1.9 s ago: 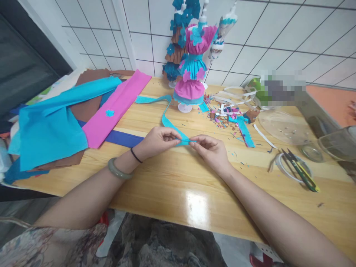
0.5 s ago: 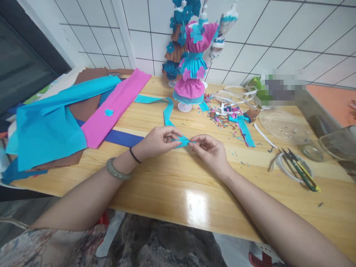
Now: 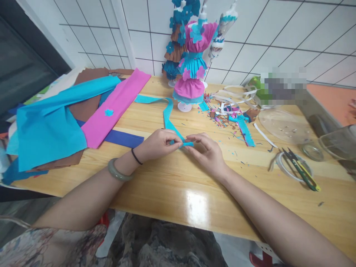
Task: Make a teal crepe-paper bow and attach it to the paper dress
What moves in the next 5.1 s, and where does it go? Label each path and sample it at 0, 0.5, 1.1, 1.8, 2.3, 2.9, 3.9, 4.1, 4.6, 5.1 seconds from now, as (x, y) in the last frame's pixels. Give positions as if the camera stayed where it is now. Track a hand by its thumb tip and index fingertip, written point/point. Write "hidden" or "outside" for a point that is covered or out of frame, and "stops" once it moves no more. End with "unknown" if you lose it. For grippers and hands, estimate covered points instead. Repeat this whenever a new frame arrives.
left hand: (182, 144)/(182, 147) (182, 146)/(183, 147) (182, 146)/(183, 147) (179, 141)/(183, 138) (179, 141)/(183, 141) (181, 140)/(181, 138) (183, 142)/(184, 142) (183, 142)/(184, 143) (182, 141)/(183, 142) (180, 140)/(182, 141)

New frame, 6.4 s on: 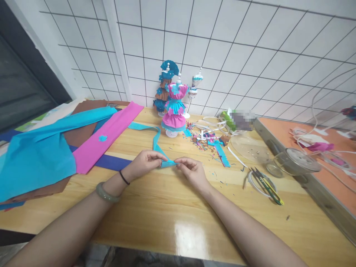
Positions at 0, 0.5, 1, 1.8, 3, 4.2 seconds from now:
left hand: (164, 161)/(167, 161) (169, 165)/(167, 164) (168, 166)/(169, 169) (167, 165)/(170, 168) (165, 162)/(170, 164) (167, 163)/(170, 161)

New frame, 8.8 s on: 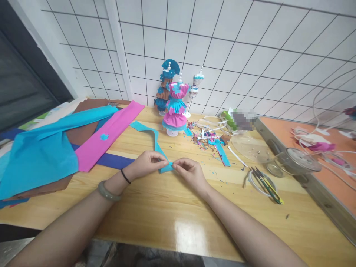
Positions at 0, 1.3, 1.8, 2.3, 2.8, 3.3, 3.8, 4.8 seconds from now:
left hand: (168, 163)/(169, 166) (171, 166)/(173, 165) (170, 164)/(173, 166) (168, 160)/(172, 158) (169, 162)/(173, 161) (169, 163)/(172, 159) (170, 163)/(172, 162) (169, 164)/(172, 163)
right hand: (173, 166)/(172, 166) (177, 167)/(174, 161) (177, 166)/(175, 161) (181, 164)/(177, 164) (176, 165)/(175, 163) stops

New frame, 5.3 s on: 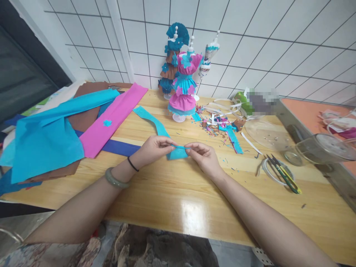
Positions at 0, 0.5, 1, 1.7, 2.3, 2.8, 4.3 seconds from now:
left hand: (176, 148)/(178, 147) (175, 149)/(178, 149) (174, 149)/(178, 151) (178, 153)/(179, 154) (178, 151)/(179, 154) (177, 149)/(179, 151) (177, 149)/(178, 147)

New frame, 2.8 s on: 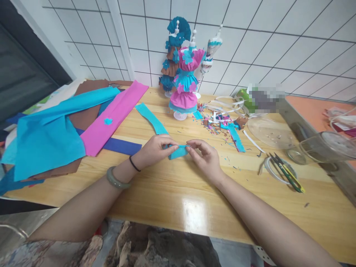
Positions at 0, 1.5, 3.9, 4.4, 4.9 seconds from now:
left hand: (178, 147)/(180, 149) (179, 147)/(179, 146) (171, 142)/(173, 144) (171, 142)/(173, 145) (177, 148)/(178, 152)

